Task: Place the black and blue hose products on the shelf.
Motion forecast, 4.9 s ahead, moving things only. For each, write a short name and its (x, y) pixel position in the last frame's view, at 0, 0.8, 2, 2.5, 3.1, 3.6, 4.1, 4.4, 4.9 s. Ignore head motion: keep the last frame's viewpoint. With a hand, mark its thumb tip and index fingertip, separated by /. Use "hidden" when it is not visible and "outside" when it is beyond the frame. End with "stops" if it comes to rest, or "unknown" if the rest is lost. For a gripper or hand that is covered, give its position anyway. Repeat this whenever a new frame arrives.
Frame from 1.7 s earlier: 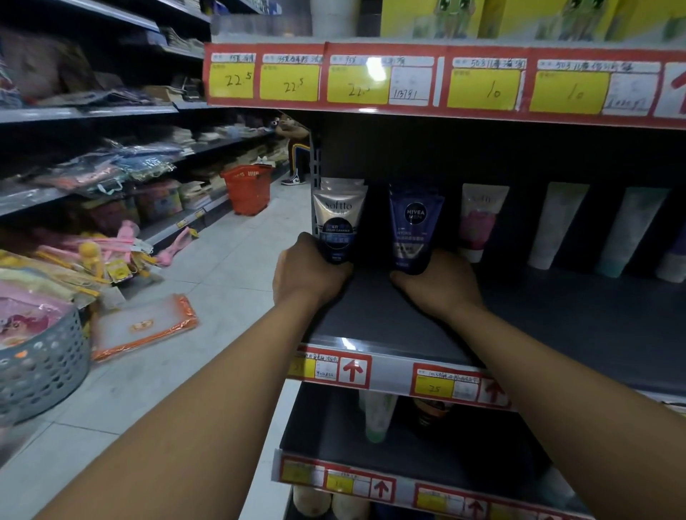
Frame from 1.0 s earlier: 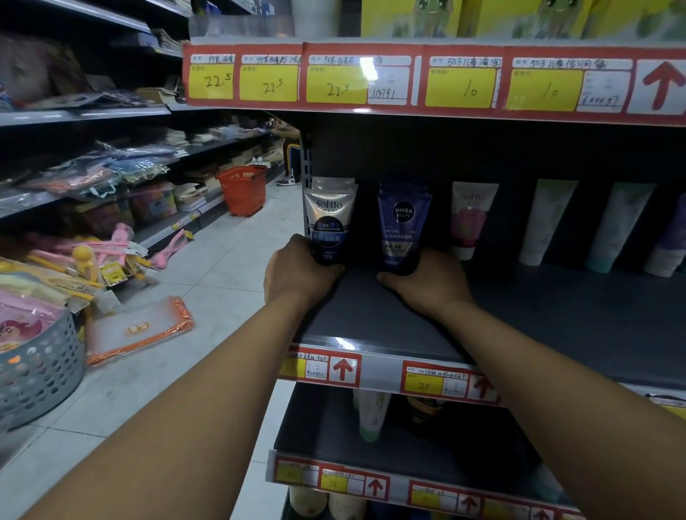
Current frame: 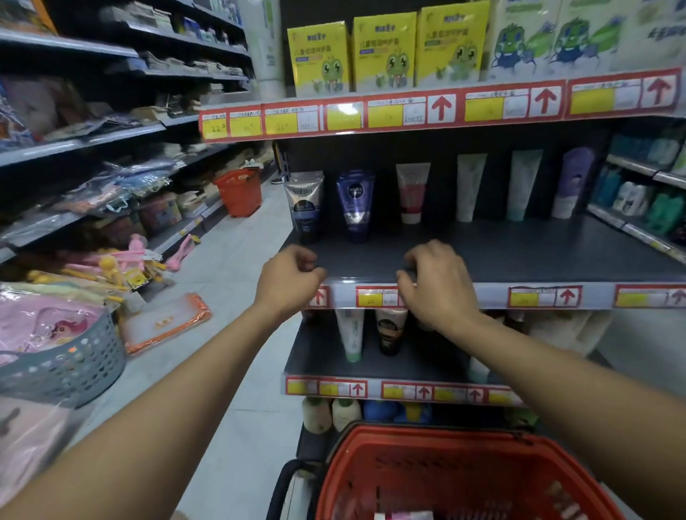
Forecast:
silver and black Softto tube: hidden outside outside outside outside outside (424, 483) (419, 442) (398, 385)
blue Nivea tube: hidden outside outside outside outside outside (478, 507) (486, 459) (455, 407)
left hand: (320, 267)/(313, 255) (412, 439)/(417, 441) outside outside outside outside outside/(432, 491) (436, 481)/(424, 441) (419, 422)/(403, 387)
right hand: (402, 274)/(410, 265) (486, 452)/(491, 449) outside unknown

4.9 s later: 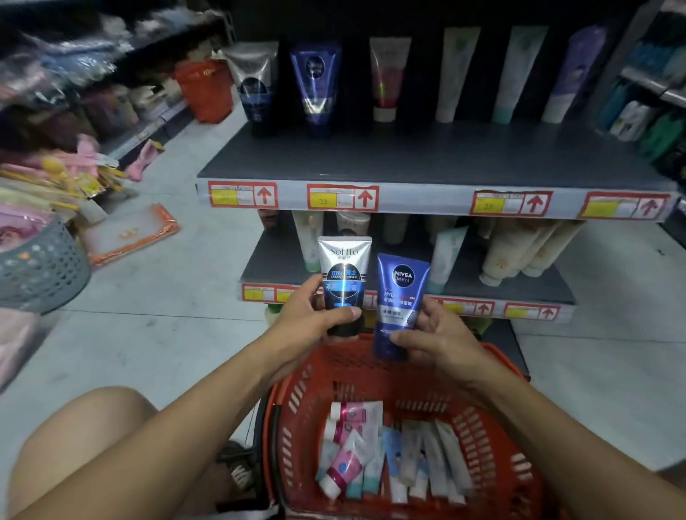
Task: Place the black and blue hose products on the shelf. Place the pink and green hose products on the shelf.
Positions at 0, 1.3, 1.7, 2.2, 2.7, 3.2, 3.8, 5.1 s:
silver and black Softto tube: (344, 284) (254, 114) (255, 111) (253, 100) (253, 101) (255, 100) (256, 100) (247, 106)
blue Nivea tube: (399, 305) (326, 111) (320, 109) (307, 95) (305, 95) (304, 96) (306, 95) (302, 107)
left hand: (361, 318)/(350, 287) (268, 148)/(236, 117) (270, 145)/(236, 124) (268, 133)/(241, 121) (264, 134)/(235, 117) (269, 130)/(235, 116) (269, 131)/(234, 116) (347, 205)/(343, 192)
right hand: (386, 342)/(389, 302) (319, 148)/(333, 120) (307, 151)/(326, 138) (296, 144)/(313, 131) (297, 140)/(308, 131) (291, 139)/(311, 127) (293, 140)/(312, 127) (422, 220)/(418, 213)

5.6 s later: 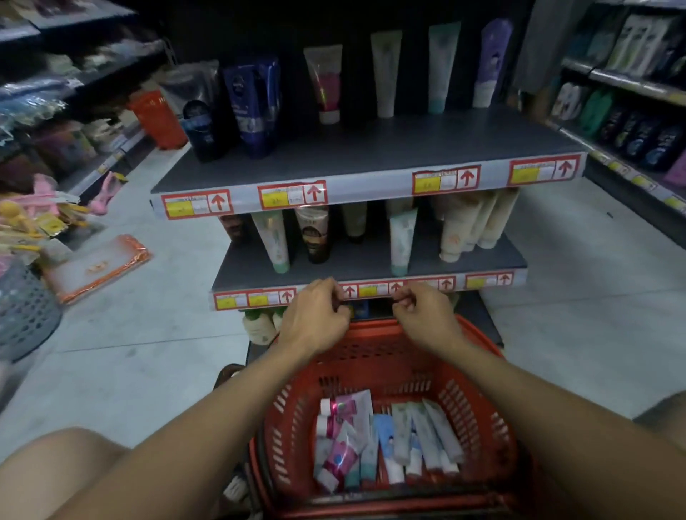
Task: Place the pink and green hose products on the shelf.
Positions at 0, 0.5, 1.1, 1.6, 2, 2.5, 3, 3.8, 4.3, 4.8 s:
pink Softto tube with blue dot: (341, 457) (341, 457) (350, 437) (348, 447) (353, 441) (365, 401) (366, 345) (334, 164) (330, 105) (331, 112)
green and white tube: (444, 431) (444, 431) (434, 416) (434, 426) (428, 418) (427, 390) (430, 335) (409, 145) (412, 97) (405, 100)
left hand: (342, 307)/(343, 302) (345, 393)/(347, 389) (357, 440)/(339, 423) (351, 453)/(333, 445) (361, 463)/(340, 447) (380, 424)/(362, 411) (382, 369)/(361, 349) (363, 199)/(326, 172) (353, 135)/(320, 116) (354, 142)/(321, 125)
right hand: (399, 304)/(398, 302) (423, 376)/(421, 381) (433, 431)/(442, 428) (426, 442)/(447, 422) (418, 436)/(440, 416) (415, 428)/(439, 396) (413, 363)/(438, 337) (385, 192)/(421, 138) (388, 136)/(424, 95) (386, 142)/(415, 112)

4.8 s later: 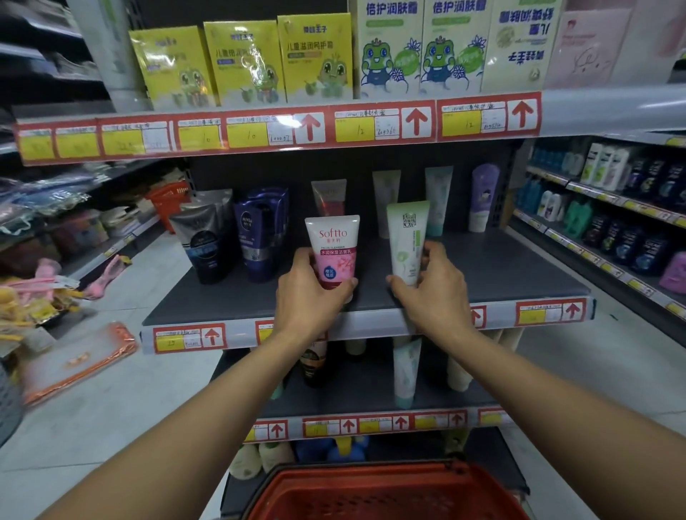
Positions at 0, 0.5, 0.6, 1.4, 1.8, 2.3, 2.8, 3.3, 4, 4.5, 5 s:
pink Softto tube with blue dot: (334, 255) (334, 252) (334, 247) (334, 216) stops
green and white tube: (407, 244) (405, 241) (404, 236) (388, 208) stops
left hand: (357, 279)/(324, 260) (356, 284)/(325, 271) (356, 279)/(325, 266) (354, 244)/(329, 234) (351, 238)/(329, 236) (346, 237)/(326, 236) (345, 238)/(327, 235) (354, 254)/(310, 236) (339, 293)/(335, 276) (345, 373)/(345, 353) (358, 481)/(361, 465)
right hand: (388, 278)/(416, 250) (387, 283)/(413, 287) (387, 278)/(411, 281) (371, 242)/(397, 240) (379, 242)/(398, 243) (379, 240)/(397, 240) (379, 241)/(397, 243) (376, 251)/(398, 246) (394, 288)/(402, 273) (400, 373)/(403, 357) (407, 493)/(411, 482)

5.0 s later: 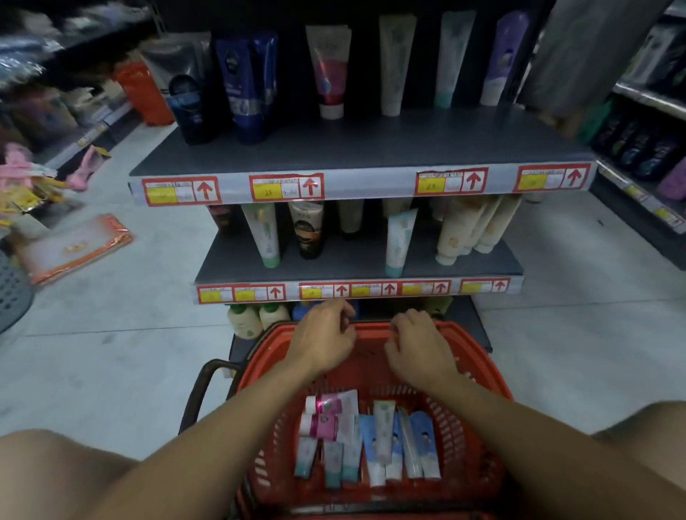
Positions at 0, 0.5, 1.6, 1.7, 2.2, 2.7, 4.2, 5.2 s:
pink Softto tube with green dot: (325, 426) (325, 426) (340, 427) (340, 428) (342, 414) (345, 389) (355, 145) (339, 91)
green and white tube: (409, 443) (409, 443) (392, 415) (392, 418) (392, 405) (402, 390) (428, 147) (422, 79)
left hand: (350, 328)/(352, 317) (336, 396)/(336, 390) (339, 447)/(326, 421) (340, 449)/(326, 427) (352, 436)/(326, 426) (359, 416)/(340, 409) (376, 181)/(337, 164) (364, 129)/(319, 111)
right hand: (391, 339)/(395, 332) (406, 418)/(408, 414) (386, 428)/(398, 427) (384, 445)/(399, 435) (384, 435)/(407, 425) (389, 415)/(412, 409) (391, 189)/(428, 163) (390, 137)/(424, 123)

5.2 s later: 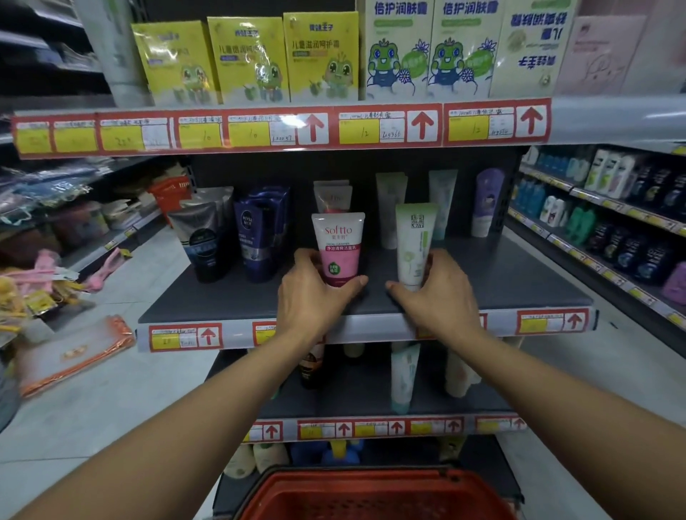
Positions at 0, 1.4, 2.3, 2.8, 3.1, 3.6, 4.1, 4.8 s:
pink Softto tube with green dot: (339, 251) (334, 221) (334, 221) (334, 227) (334, 227) (334, 227) (334, 227) hidden
green and white tube: (414, 246) (393, 216) (393, 215) (394, 219) (394, 219) (394, 219) (394, 219) hidden
left hand: (363, 277)/(322, 259) (352, 248)/(328, 239) (351, 251)/(324, 238) (348, 265)/(314, 248) (338, 283)/(321, 262) (347, 312)/(340, 299) (364, 440)/(359, 424) outside
right hand: (389, 283)/(419, 269) (382, 253)/(399, 256) (381, 253)/(398, 253) (393, 264)/(404, 247) (403, 272)/(412, 263) (416, 303)/(424, 277) (415, 432)/(416, 406) outside

